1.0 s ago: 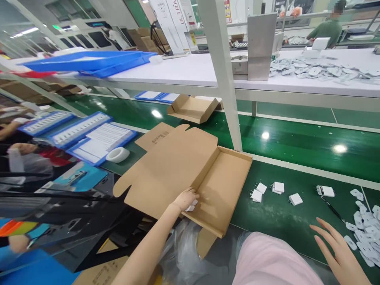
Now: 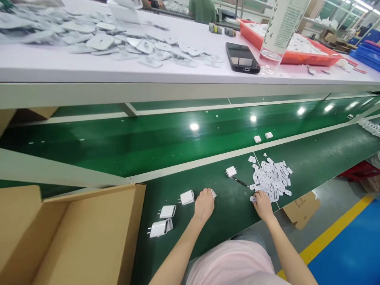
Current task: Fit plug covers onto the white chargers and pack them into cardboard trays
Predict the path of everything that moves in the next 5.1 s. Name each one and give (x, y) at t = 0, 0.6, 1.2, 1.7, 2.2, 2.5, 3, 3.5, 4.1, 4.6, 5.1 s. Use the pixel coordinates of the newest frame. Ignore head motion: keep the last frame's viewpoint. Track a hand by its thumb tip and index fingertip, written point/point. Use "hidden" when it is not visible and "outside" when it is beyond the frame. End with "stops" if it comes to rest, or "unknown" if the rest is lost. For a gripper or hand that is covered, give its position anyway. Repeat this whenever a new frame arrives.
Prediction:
white charger: (212, 194) (190, 214) (175, 245) (196, 259) (188, 264) (192, 265) (194, 269) (211, 232) (204, 234) (194, 230) outside
white plug cover: (253, 199) (206, 222) (198, 233) hidden hidden hidden hidden outside outside outside hidden
left hand: (216, 196)/(215, 192) (196, 218)/(190, 207) (177, 257)/(171, 233) (195, 275)/(194, 242) (188, 273)/(191, 241) (190, 281)/(191, 261) (190, 283)/(190, 266) (201, 253)/(202, 234) (197, 250)/(195, 226) (182, 245)/(185, 227) outside
right hand: (252, 200)/(253, 197) (233, 208)/(226, 209) (203, 227)/(204, 224) (204, 254)/(172, 274) (203, 270)/(170, 273) (213, 261)/(188, 274) (204, 278)/(179, 275) (217, 238)/(205, 225) (209, 242)/(197, 239) (193, 236)/(186, 234) (188, 200)/(183, 189)

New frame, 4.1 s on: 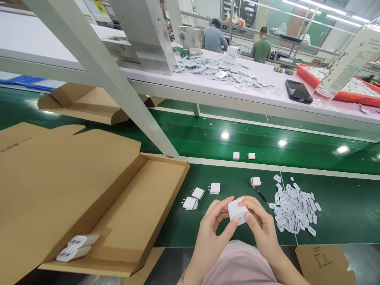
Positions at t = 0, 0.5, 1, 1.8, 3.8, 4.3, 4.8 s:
white charger: (237, 211) (227, 209) (143, 216) hidden (95, 230) stops
white charger: (236, 156) (236, 156) (236, 156) (228, 153) hidden hidden hidden
white charger: (252, 156) (252, 156) (252, 156) (252, 156) (252, 211) (260, 211) (260, 211)
white plug cover: (240, 219) (212, 217) hidden hidden hidden hidden hidden
left hand: (235, 216)/(236, 200) (221, 211)/(222, 202) (136, 221)/(136, 216) unknown
right hand: (247, 213)/(237, 209) (229, 209)/(223, 207) (222, 186)/(220, 177) (214, 152)/(216, 147) (257, 216)/(250, 201) (265, 210)/(265, 199) (288, 214)/(281, 208)

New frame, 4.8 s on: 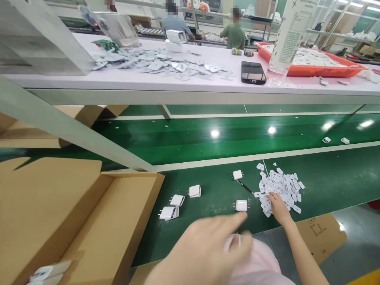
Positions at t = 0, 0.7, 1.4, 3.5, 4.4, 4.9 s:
white charger: hidden (250, 200) (220, 220) hidden (206, 261) (200, 265)
white plug cover: hidden hidden (256, 198) (269, 225) (222, 252) (217, 255)
right hand: (273, 201)/(265, 196) (260, 198)/(260, 196) (257, 196)/(255, 194) (259, 234)/(258, 210) (219, 265)/(200, 243) (225, 247)/(212, 231)

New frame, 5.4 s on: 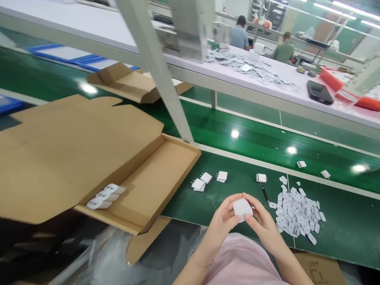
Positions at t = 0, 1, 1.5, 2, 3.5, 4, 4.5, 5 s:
white charger: (242, 209) (99, 189) hidden hidden (124, 182) stops
white charger: (255, 206) (255, 206) (255, 206) (243, 211) (249, 212) (238, 213) (240, 213) (245, 216)
white plug cover: (273, 205) (273, 205) (273, 205) (273, 205) (267, 193) (244, 205) (245, 207) (252, 213)
left hand: (241, 213)/(242, 196) (128, 186)/(130, 182) (177, 181)/(185, 177) (241, 208)/(250, 201) (256, 212)/(255, 192) (237, 217)/(242, 197) (238, 214)/(244, 213) (238, 216)/(248, 223)
right hand: (245, 214)/(242, 196) (238, 241)/(238, 231) (259, 223)/(260, 212) (251, 215)/(253, 199) (271, 192)/(266, 188) (257, 214)/(247, 198) (258, 220)/(247, 202) (253, 204)/(246, 188)

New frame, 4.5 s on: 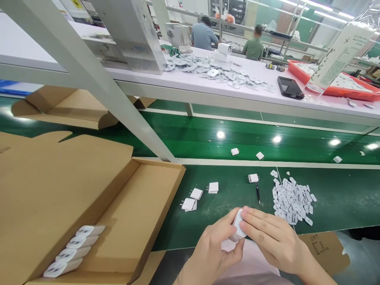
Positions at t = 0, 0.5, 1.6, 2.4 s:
white charger: (239, 226) (244, 226) (241, 215) (238, 212)
white plug cover: (241, 223) (250, 226) (246, 219) (241, 216)
left hand: (235, 236)/(240, 236) (236, 236)/(247, 242) (242, 218)/(241, 207) (240, 214)/(235, 204)
right hand: (257, 235)/(241, 226) (249, 220)/(238, 203) (251, 215)/(241, 199) (247, 206)/(236, 197)

